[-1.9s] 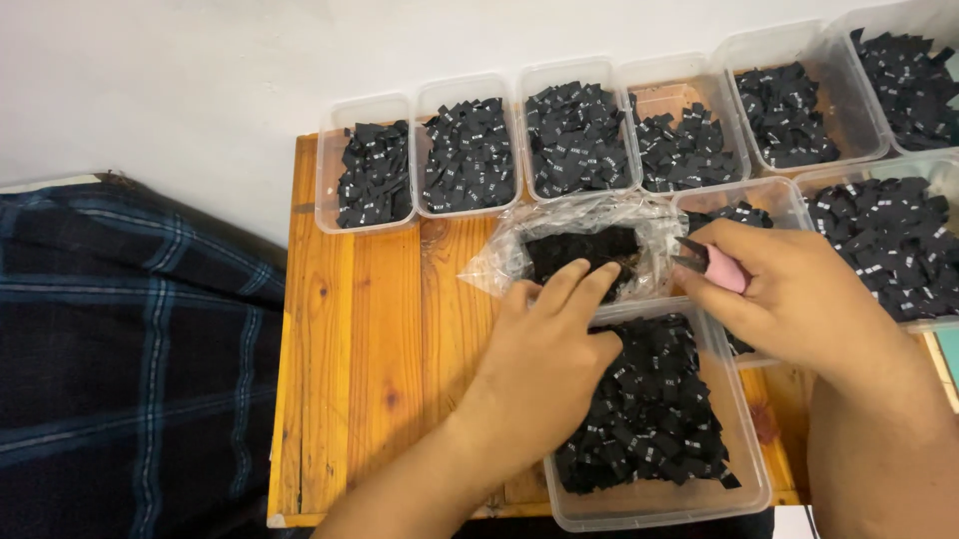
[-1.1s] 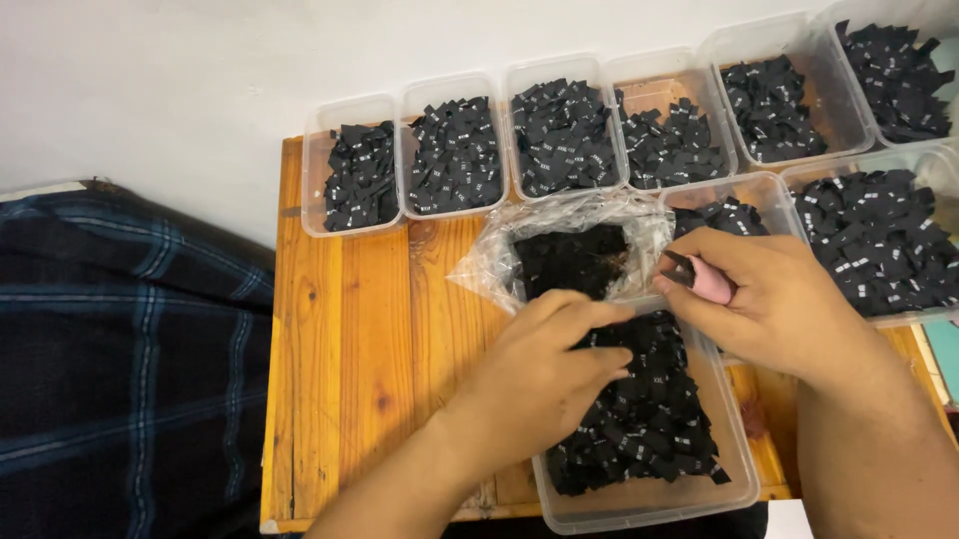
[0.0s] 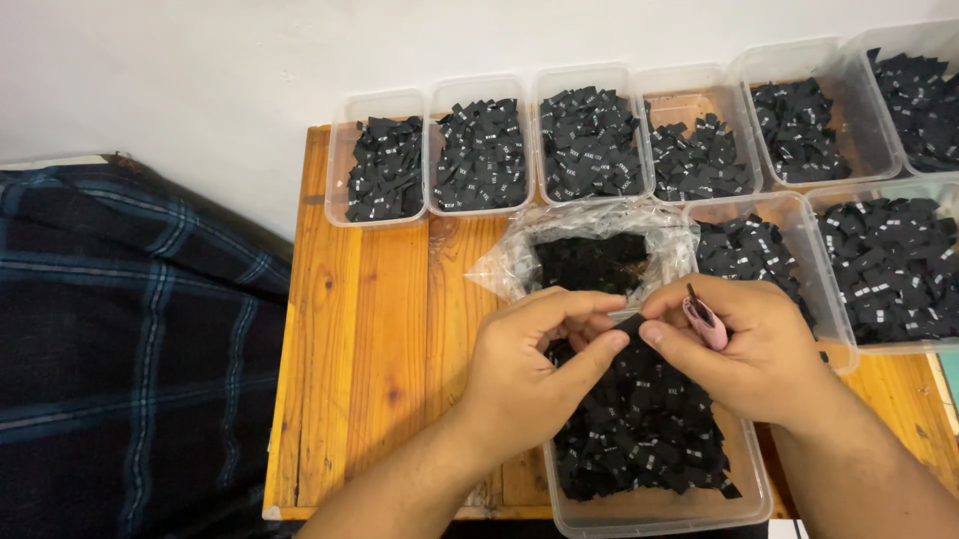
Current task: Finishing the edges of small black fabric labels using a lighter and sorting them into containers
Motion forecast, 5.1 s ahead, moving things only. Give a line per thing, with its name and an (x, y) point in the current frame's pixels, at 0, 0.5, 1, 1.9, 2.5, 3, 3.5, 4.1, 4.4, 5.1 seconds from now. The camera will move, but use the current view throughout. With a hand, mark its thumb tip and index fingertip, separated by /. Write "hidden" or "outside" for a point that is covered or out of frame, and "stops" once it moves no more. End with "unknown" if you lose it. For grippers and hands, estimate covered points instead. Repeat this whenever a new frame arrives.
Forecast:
pink thread snips: (704, 320) (702, 320) (706, 322) (639, 315) (632, 321) (632, 321) (632, 321) (630, 319) (636, 309) (663, 303)
small black fabric label: (631, 323) (629, 324) (628, 325) (594, 302) (596, 306) (600, 309) (601, 307) (601, 307) (600, 304) (609, 306)
left hand: (622, 336)/(625, 304) (629, 336)/(626, 321) (629, 334)/(631, 312) (595, 310)/(599, 308) (594, 312)/(600, 314) (598, 315)/(604, 314) (598, 315)/(603, 315) (599, 315)/(602, 315) (595, 313)/(605, 307) (604, 316)/(618, 298)
right hand: (647, 329)/(649, 327) (644, 328)/(639, 327) (643, 327)/(638, 328) (644, 336)/(625, 321) (638, 341)/(628, 331) (636, 341)/(635, 340) (634, 338)/(640, 343) (631, 335)/(637, 343) (642, 328)/(643, 337) (671, 315)/(626, 276)

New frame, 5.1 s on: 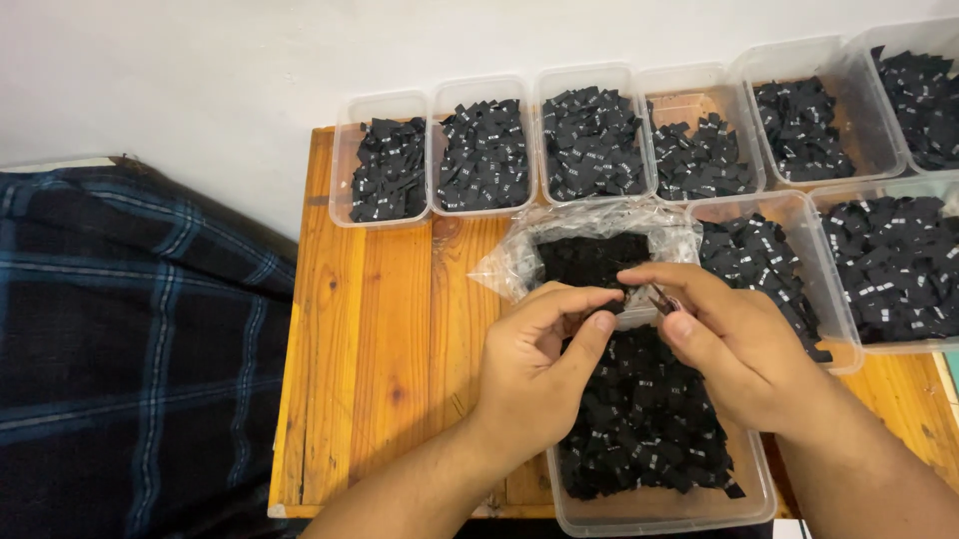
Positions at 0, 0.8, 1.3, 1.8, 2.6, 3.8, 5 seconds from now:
pink thread snips: (665, 302) (708, 338) (704, 342) (699, 334) (708, 322) (700, 296) (694, 297)
small black fabric label: (611, 305) (631, 327) (624, 329) (622, 320) (635, 322) hidden hidden
left hand: (606, 316)/(620, 298) (617, 328)/(619, 301) (613, 330)/(609, 285) (614, 330)/(604, 285) (621, 334)/(622, 301) (555, 371)/(579, 362) (542, 338)/(577, 316)
right hand: (673, 314)/(628, 276) (651, 338)/(637, 313) (644, 340)/(633, 317) (645, 334)/(638, 320) (651, 326)/(653, 320) (653, 303)/(649, 265) (651, 303)/(643, 278)

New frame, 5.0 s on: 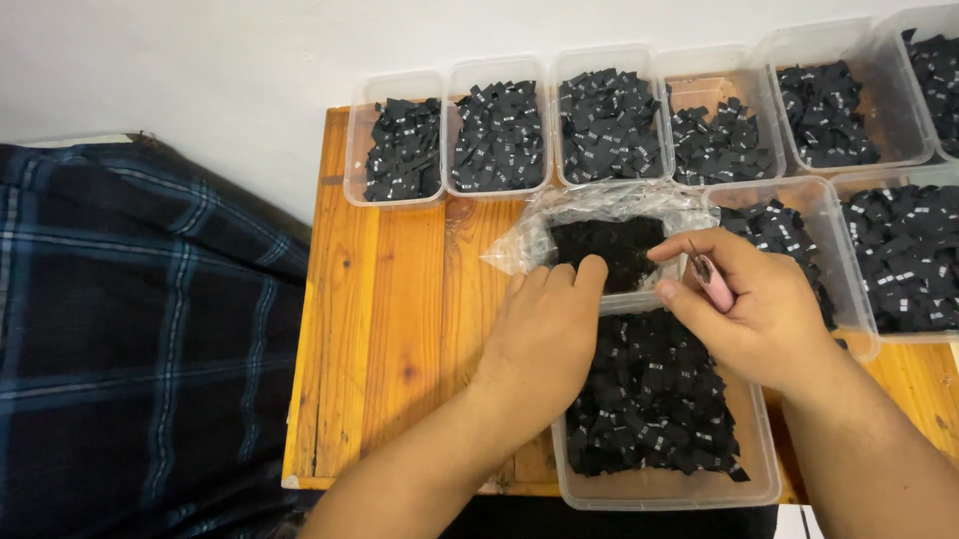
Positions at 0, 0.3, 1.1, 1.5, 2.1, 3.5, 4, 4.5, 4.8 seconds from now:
pink thread snips: (710, 280) (711, 278) (747, 281) (720, 311) (716, 316) (707, 319) (715, 309) (724, 312) (719, 320)
small black fabric label: hidden hidden (630, 329) (641, 314) (627, 309) (641, 313) stops
left hand: (555, 318)/(591, 298) (585, 311)/(593, 304) (629, 336)/(613, 337) (635, 325)/(645, 296) (619, 311)/(621, 292) (632, 317)/(635, 318) (626, 312)/(630, 306) (623, 312)/(626, 311) (638, 319)/(640, 315)
right hand: (666, 286)/(658, 261) (666, 285)/(658, 260) (694, 281)/(691, 259) (665, 316)/(659, 303) (655, 320)/(656, 317) (655, 325)/(659, 330) (656, 319)/(659, 314) (661, 317)/(662, 312) (653, 325)/(654, 315)

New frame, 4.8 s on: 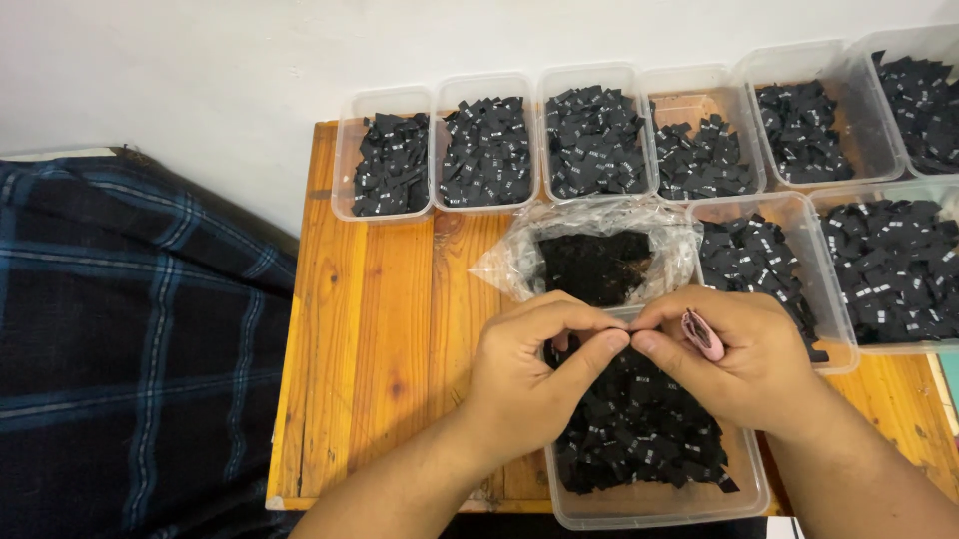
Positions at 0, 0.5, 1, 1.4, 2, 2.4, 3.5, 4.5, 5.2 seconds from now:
pink thread snips: (701, 335) (701, 334) (715, 320) (701, 328) (690, 335) (697, 330) (707, 322) stops
left hand: (622, 336)/(624, 332) (620, 335)/(624, 329) (601, 320)/(611, 332) (604, 321)/(616, 333) (616, 335)/(626, 319) (613, 329)/(624, 318) (385, 187)/(378, 180) (394, 204)/(407, 197) (573, 343)/(572, 329)
right hand: (638, 340)/(639, 330) (636, 338)/(639, 328) (657, 322)/(650, 316) (643, 333)/(649, 337) (637, 339)/(642, 337) (643, 333)/(640, 333) (657, 323)/(647, 316) (657, 321)/(649, 315) (650, 321)/(640, 312)

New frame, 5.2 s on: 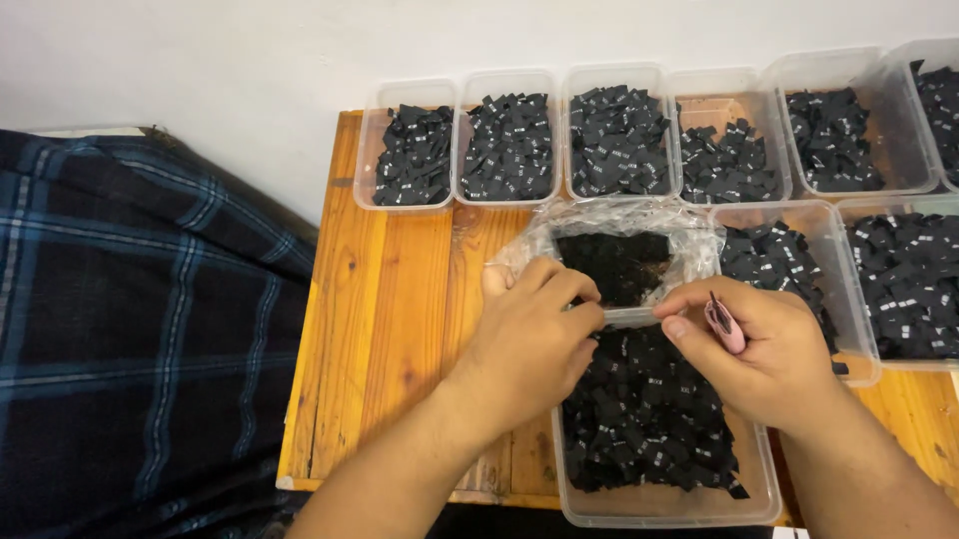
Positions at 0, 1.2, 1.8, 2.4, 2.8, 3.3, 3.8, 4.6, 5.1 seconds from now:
pink thread snips: (724, 323) (727, 344) (725, 335) (733, 334) (738, 329) (721, 336) stops
left hand: (591, 342)/(590, 328) (669, 391)/(658, 333) (632, 342)/(639, 336) (636, 346)/(635, 346) (621, 336)/(625, 337) (642, 346)/(642, 331) (645, 343)/(649, 332) (658, 349)/(649, 339) (663, 352)/(653, 342)
right hand: (671, 324)/(661, 314) (665, 349)/(666, 352) (676, 341)/(659, 342) (666, 343)/(669, 346) (671, 339)/(673, 342) (658, 346)/(657, 347) (656, 347)/(656, 347) (659, 349)/(662, 354) (659, 348)/(662, 353)

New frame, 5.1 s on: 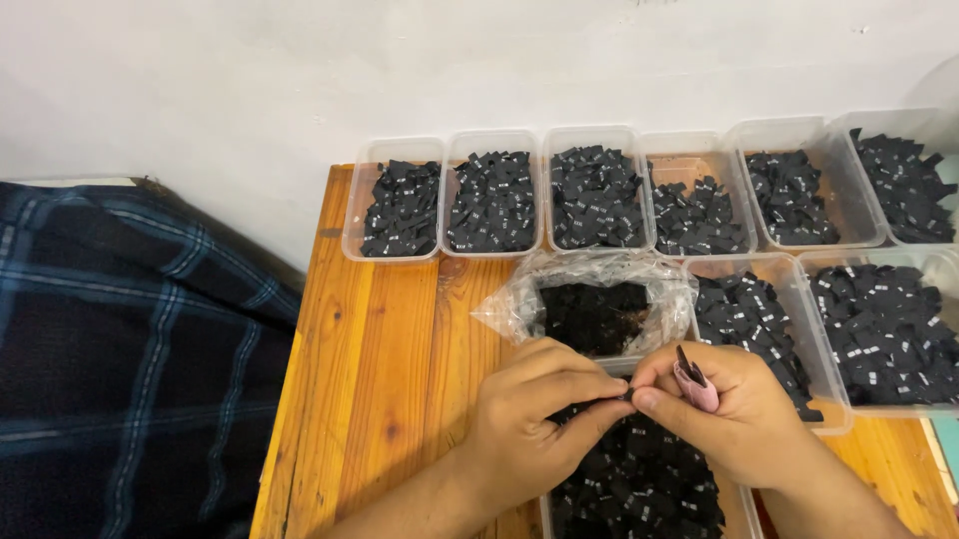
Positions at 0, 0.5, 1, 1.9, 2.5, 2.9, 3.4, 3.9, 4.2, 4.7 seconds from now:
pink thread snips: (694, 380) (688, 373) (635, 381) (633, 388) (634, 386) (633, 388) (633, 385) stops
small black fabric label: (628, 394) (611, 388) (595, 381) (601, 380) (601, 376) (603, 379) (602, 377) (597, 364) stops
left hand: (636, 401)/(626, 391) (618, 397)/(609, 384) (598, 397)/(590, 376) (601, 392)/(595, 374) (599, 390)/(592, 372) (601, 393)/(596, 372) (603, 390)/(596, 372) (597, 377)/(589, 363) stops
right hand: (636, 395)/(639, 400) (665, 385)/(633, 367) (631, 400)/(618, 372) (626, 402)/(602, 378) (628, 404)/(611, 381) (629, 402)/(607, 383) stops

